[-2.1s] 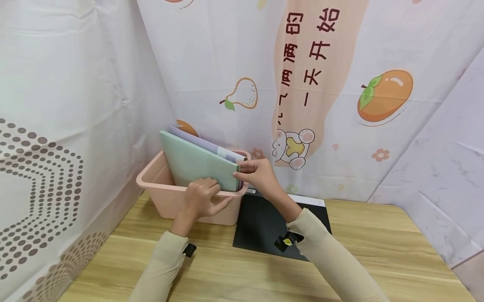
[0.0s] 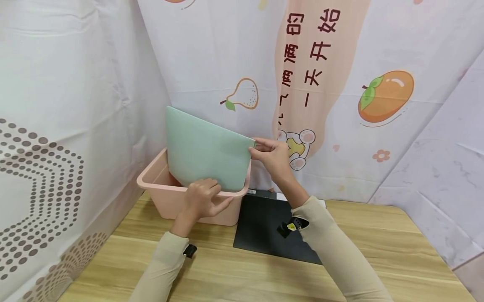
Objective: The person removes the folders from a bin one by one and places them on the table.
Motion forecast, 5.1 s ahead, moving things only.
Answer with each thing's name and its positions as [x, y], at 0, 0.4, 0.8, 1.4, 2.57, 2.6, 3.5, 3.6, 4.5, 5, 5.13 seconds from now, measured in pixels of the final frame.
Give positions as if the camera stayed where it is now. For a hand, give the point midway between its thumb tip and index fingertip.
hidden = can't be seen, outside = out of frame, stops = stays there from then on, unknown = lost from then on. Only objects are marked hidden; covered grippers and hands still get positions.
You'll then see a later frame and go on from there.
right hand: [248, 144] [246, 142] [245, 147] [242, 151] [243, 153] [243, 152] [248, 149] [248, 149] [248, 150] [256, 152] [257, 153]

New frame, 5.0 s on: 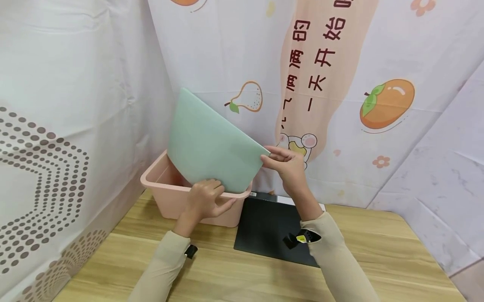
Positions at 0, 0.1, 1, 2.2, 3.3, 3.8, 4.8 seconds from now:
mint green folder: [214, 147] [213, 145] [211, 144] [218, 125] [231, 142] [248, 148] [268, 154]
right hand: [260, 153] [261, 155] [261, 144] [275, 117] [291, 113] [307, 120] [333, 134]

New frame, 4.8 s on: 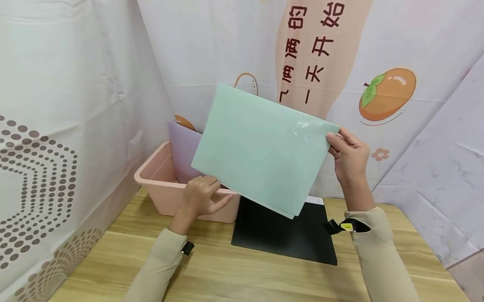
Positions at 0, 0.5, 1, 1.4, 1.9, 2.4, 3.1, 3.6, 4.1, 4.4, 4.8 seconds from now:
mint green folder: [263, 149] [276, 151] [286, 158] [295, 163] [302, 166] [304, 168] [305, 169] [309, 176] [313, 183] [316, 187] [314, 190]
right hand: [330, 129] [348, 134] [359, 143] [368, 145] [374, 146] [376, 149] [377, 152] unknown

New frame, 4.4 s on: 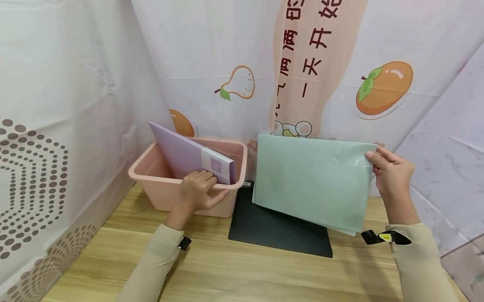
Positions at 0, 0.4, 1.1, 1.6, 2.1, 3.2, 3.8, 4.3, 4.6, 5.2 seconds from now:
mint green folder: [312, 182] [310, 184] [311, 187] [311, 189] [308, 205] [296, 208] [294, 208] [290, 207] [289, 207] [288, 211]
right hand: [373, 150] [369, 150] [369, 158] [375, 157] [369, 168] [350, 171] [346, 173] [339, 173] [338, 172] [331, 174]

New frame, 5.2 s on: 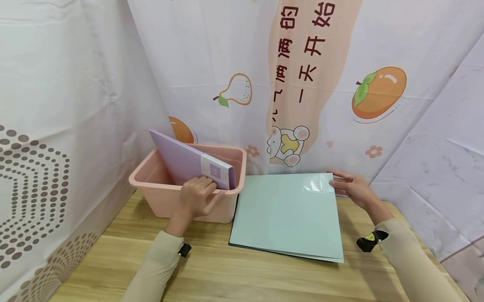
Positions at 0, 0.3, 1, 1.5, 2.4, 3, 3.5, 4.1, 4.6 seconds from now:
right hand: [330, 177] [327, 180] [327, 185] [325, 185] [322, 187] stops

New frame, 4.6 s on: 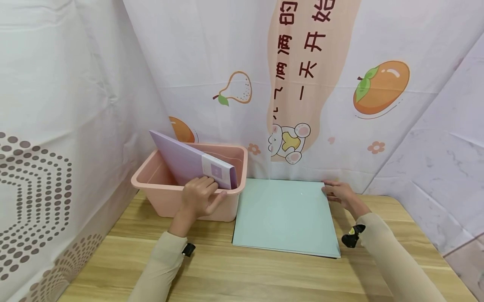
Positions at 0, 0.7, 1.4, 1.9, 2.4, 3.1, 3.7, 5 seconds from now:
right hand: [323, 185] [322, 188] [324, 187] [325, 180] [308, 158] [270, 157] [244, 166] [223, 170]

